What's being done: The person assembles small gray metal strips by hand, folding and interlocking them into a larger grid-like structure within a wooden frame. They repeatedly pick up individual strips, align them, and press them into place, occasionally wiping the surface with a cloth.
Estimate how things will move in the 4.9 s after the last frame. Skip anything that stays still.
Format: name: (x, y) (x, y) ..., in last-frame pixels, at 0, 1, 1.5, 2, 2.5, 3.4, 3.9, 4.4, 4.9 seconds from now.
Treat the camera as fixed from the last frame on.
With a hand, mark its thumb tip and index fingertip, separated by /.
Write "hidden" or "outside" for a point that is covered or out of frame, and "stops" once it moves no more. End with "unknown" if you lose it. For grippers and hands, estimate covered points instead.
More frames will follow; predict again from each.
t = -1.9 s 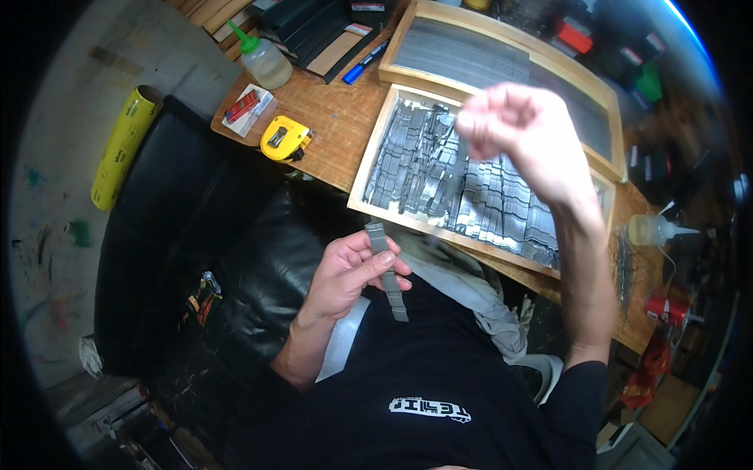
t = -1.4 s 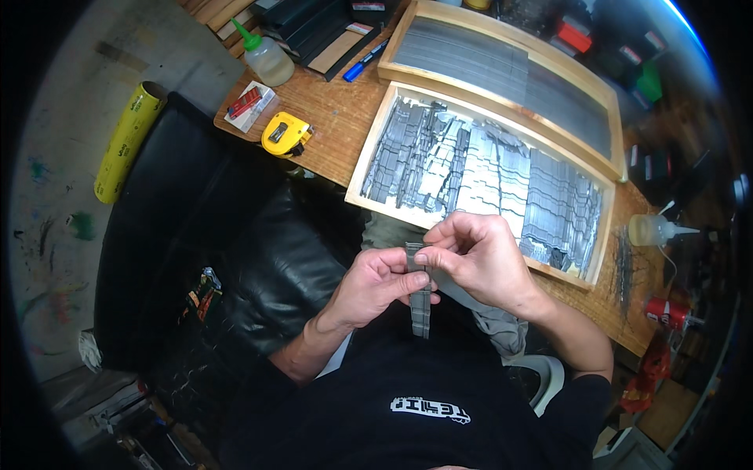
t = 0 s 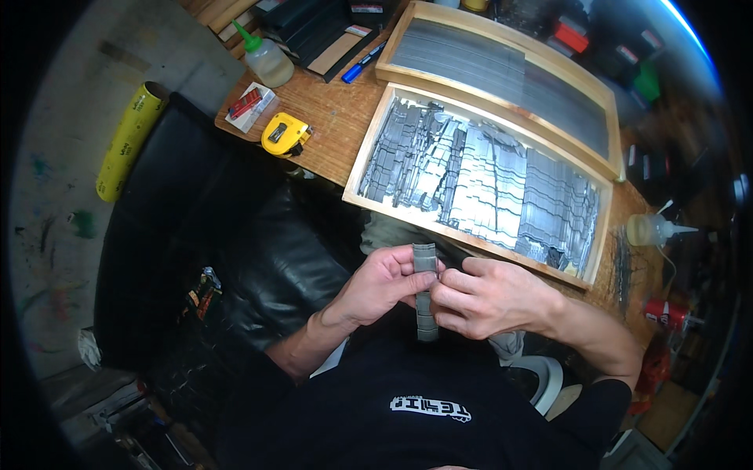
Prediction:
stack of gray metal strips: (426, 294) (480, 317) (489, 315) (489, 335) (487, 336) (486, 341) (484, 342) (493, 309) (484, 324)
left hand: (432, 274)/(442, 266) (490, 302)/(496, 296) (503, 305)/(506, 300) (500, 327)/(508, 305) (499, 327)/(506, 310) (498, 333)/(506, 319) (496, 333)/(499, 331) (488, 312)/(493, 308) (481, 329)/(488, 323)
right hand: (453, 307)/(455, 304) (457, 366)/(460, 357) (457, 355)/(464, 347) (594, 353)/(575, 316) (594, 350)/(573, 313) (591, 344)/(564, 318) (502, 302)/(492, 308) (489, 310)/(497, 301) (483, 328)/(493, 320)

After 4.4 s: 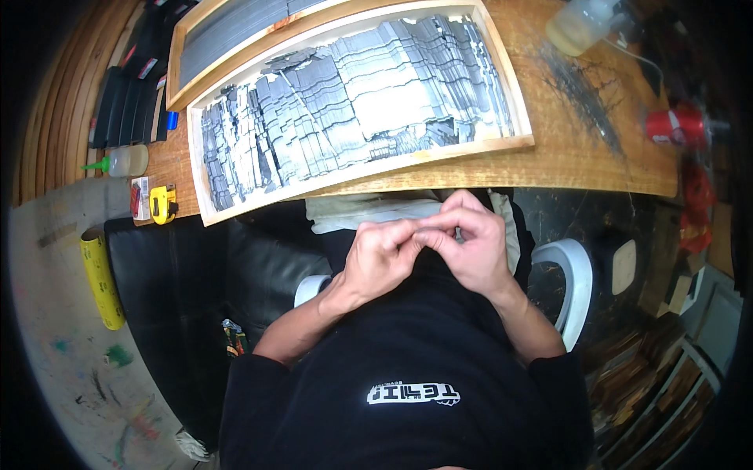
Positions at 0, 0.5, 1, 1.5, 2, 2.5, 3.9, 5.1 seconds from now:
stack of gray metal strips: (426, 230) (420, 255) (429, 244) (438, 248) (438, 275) (442, 254) (434, 236) (383, 259)
off-white cloth: (412, 209) (412, 209) (412, 209) (478, 241) (462, 256) (474, 230) (427, 205) (427, 205)
left hand: (427, 236)/(431, 228) (426, 259)/(431, 249) (434, 224)/(439, 221) (447, 243)/(451, 231) (449, 262)/(458, 249) (449, 259)/(455, 244) (442, 220)/(447, 214) (397, 261)/(398, 247)
right hand: (417, 235)/(420, 221) (418, 261)/(420, 248) (481, 210)/(498, 200) (503, 202)/(491, 193) (436, 238)/(441, 229) (473, 189)/(474, 190) (426, 297)/(427, 283) (386, 265)/(379, 252)

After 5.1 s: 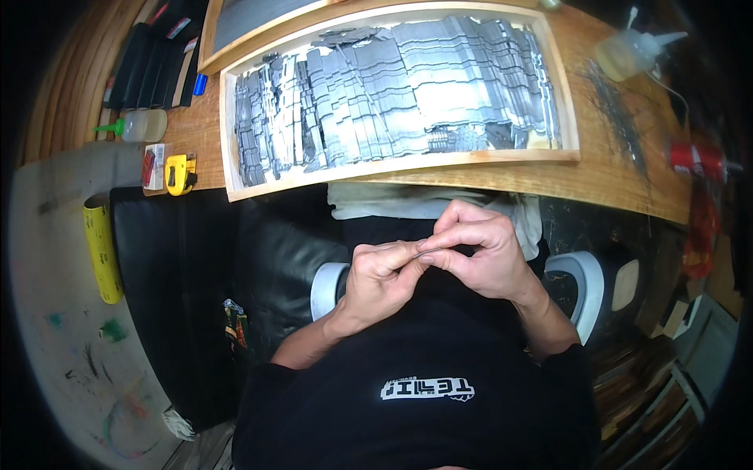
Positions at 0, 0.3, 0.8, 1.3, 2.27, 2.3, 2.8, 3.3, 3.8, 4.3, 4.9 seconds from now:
stack of gray metal strips: (420, 253) (421, 255) (422, 254) (422, 255) (407, 246) (408, 243) (472, 199) (493, 208) (451, 240) (432, 247) (445, 240)
left hand: (432, 256)/(434, 242) (429, 257)/(434, 242) (433, 260)/(438, 242) (434, 259)/(438, 242) (429, 247)/(435, 236) (429, 245)/(436, 234) (495, 206)/(504, 183) (494, 235)/(503, 219) (459, 228)/(468, 224) (443, 255)/(448, 243) (447, 253)/(451, 247)
right hand: (425, 259)/(421, 246) (423, 260)/(419, 247) (430, 256)/(436, 249) (433, 257)/(440, 251) (530, 208)/(538, 209) (567, 192)/(574, 195) (495, 203)/(508, 194) (483, 219)/(485, 201) (452, 211)/(444, 204) (435, 251)/(433, 237) (438, 247)/(439, 234)

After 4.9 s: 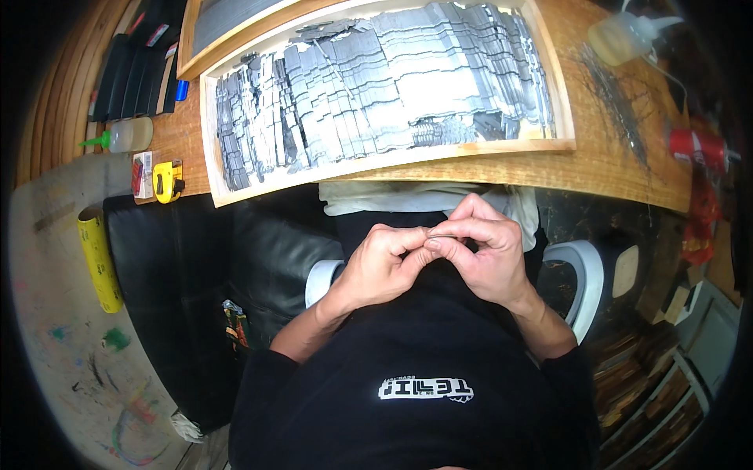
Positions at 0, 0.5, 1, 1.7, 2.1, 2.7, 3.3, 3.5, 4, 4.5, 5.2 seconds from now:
stack of gray metal strips: (437, 236) (434, 241) (436, 243) (434, 243) (434, 244) (436, 239) (650, 165) (580, 175) (506, 124) (429, 228) (464, 232)
left hand: (440, 249)/(444, 243) (440, 245)/(443, 241) (435, 243)/(436, 247) (437, 247)/(433, 249) (440, 249)/(447, 241) (445, 248)/(453, 234) (468, 220)/(480, 199) (518, 200)/(528, 174) (505, 160)/(508, 140) (425, 206)/(440, 201) (473, 237)/(481, 209)
right hand: (430, 243)/(430, 231) (430, 246)/(432, 232) (431, 250)/(432, 232) (431, 251)/(432, 233) (432, 251)/(435, 236) (438, 244)/(440, 235) (661, 128)/(658, 120) (573, 178)/(574, 173) (507, 142)/(511, 120) (453, 302)/(448, 286) (459, 279)/(457, 273)

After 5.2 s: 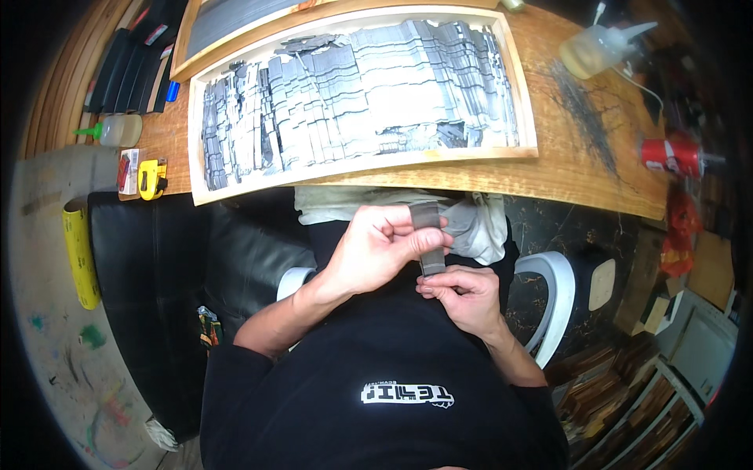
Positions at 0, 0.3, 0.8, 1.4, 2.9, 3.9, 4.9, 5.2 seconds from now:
stack of gray metal strips: (429, 240) (462, 214) (443, 240) (439, 267) (466, 200) outside outside outside
left hand: (436, 243)/(446, 217) (444, 250)/(446, 201) (450, 224)/(455, 219) (447, 258)/(455, 250) (365, 208)/(377, 191) (355, 204)/(364, 190) stops
right hand: (426, 286)/(423, 280) (442, 263)/(437, 258) (429, 303)/(429, 291) (437, 223)/(436, 222) (502, 140)/(488, 138) outside outside outside

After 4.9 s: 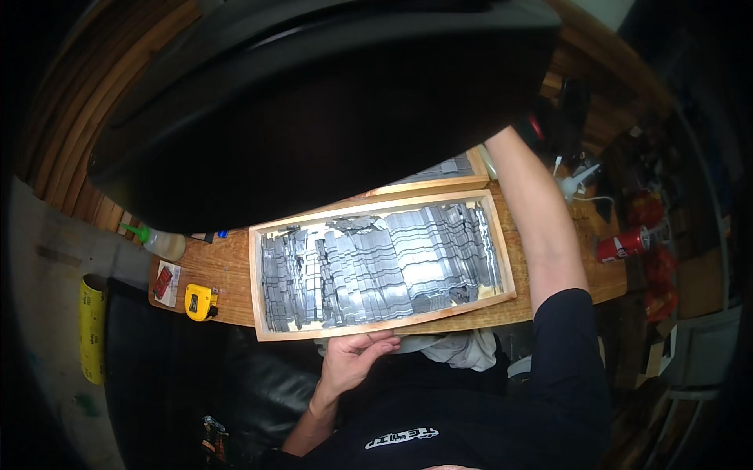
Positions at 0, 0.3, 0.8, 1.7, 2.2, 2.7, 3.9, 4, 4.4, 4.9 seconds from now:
stack of gray metal strips: (461, 163) (459, 160) (451, 156) (433, 154) hidden hidden hidden hidden hidden hidden
thin gray metal strip: hidden hidden hidden hidden (370, 152) (350, 143) hidden hidden hidden hidden
left hand: (386, 344)/(392, 332) (386, 344)/(391, 332) (386, 344)/(392, 332) (363, 239)/(327, 191) (321, 196)/(322, 184) (344, 159)/(345, 157) (337, 189)/(342, 177) stops
right hand: (420, 111)/(422, 111) (422, 115)/(427, 114) (440, 110)/(440, 103) (347, 231)/(354, 229) (365, 107)/(374, 120) (360, 116)/(367, 125) (427, 117)/(432, 120) stops

